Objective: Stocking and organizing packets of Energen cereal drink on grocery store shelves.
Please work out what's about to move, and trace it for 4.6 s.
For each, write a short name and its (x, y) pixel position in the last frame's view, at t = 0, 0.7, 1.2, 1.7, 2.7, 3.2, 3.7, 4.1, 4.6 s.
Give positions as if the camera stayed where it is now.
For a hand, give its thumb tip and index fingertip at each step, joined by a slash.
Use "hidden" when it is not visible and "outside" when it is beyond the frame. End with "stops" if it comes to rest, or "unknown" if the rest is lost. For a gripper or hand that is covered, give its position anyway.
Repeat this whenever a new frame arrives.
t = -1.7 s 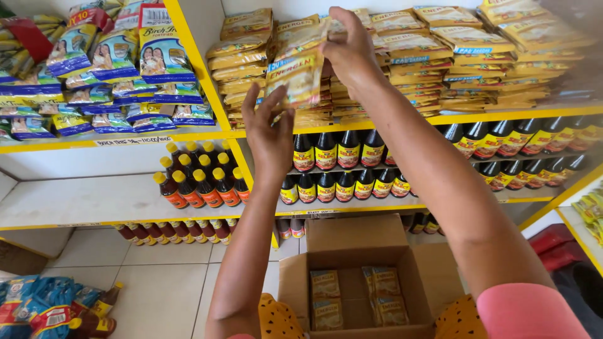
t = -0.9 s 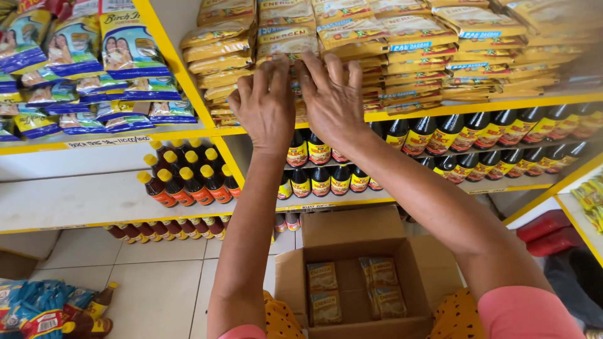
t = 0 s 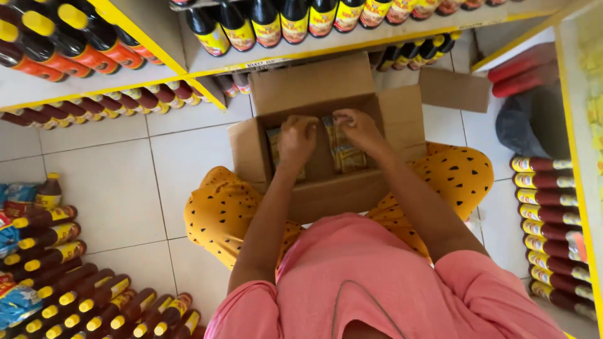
long strip of yellow Energen sachets: (277, 147) (277, 147) (301, 132) (303, 117) (331, 145) (372, 145) (384, 142) (399, 101) (433, 113)
left hand: (312, 126)/(314, 119) (311, 167)/(292, 154) (310, 163)/(293, 159) (317, 150)/(315, 144) (300, 136)/(303, 130) (338, 110)/(346, 99) (345, 105)/(354, 90) (328, 140)/(318, 104) (333, 165)/(334, 145)
right hand: (339, 120)/(337, 113) (328, 160)/(327, 154) (310, 163)/(307, 154) (316, 140)/(312, 143) (342, 140)/(336, 134) (383, 105)/(378, 90) (396, 88)/(388, 81) (430, 73)/(426, 68) (504, 68)/(494, 66)

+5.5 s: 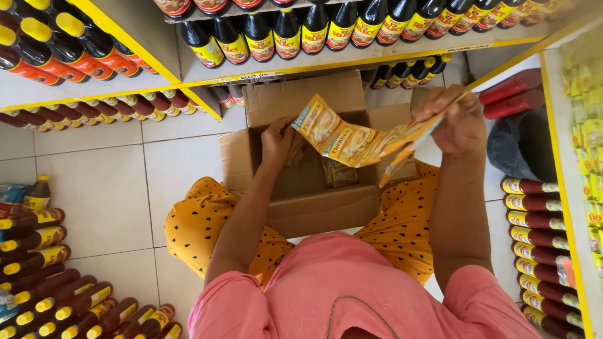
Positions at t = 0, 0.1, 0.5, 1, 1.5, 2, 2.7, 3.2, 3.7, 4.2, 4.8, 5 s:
long strip of yellow Energen sachets: (366, 143) (352, 141) (335, 130) (334, 144) (335, 136) (331, 139) (372, 140) (407, 150) (360, 144) (337, 138) (333, 142) (333, 145)
left hand: (292, 125)/(293, 115) (294, 120)/(294, 109) (311, 133)/(319, 120) (309, 140)/(320, 128) (328, 140)/(320, 119) (319, 130)/(315, 128) (313, 131)/(312, 131) (334, 167)/(338, 174) (308, 130)/(306, 129) (315, 126)/(316, 118) (338, 147)/(306, 111) (335, 146)/(304, 112)
right hand: (453, 111)/(442, 114) (425, 115)/(418, 110) (352, 122)/(350, 116) (348, 130)/(346, 123) (345, 128)/(344, 120) (342, 132)/(339, 114) (426, 117)/(414, 111) (456, 120)/(457, 119) (406, 146)/(402, 143) (351, 119)/(350, 112) (349, 114)/(350, 113) (348, 114)/(346, 113)

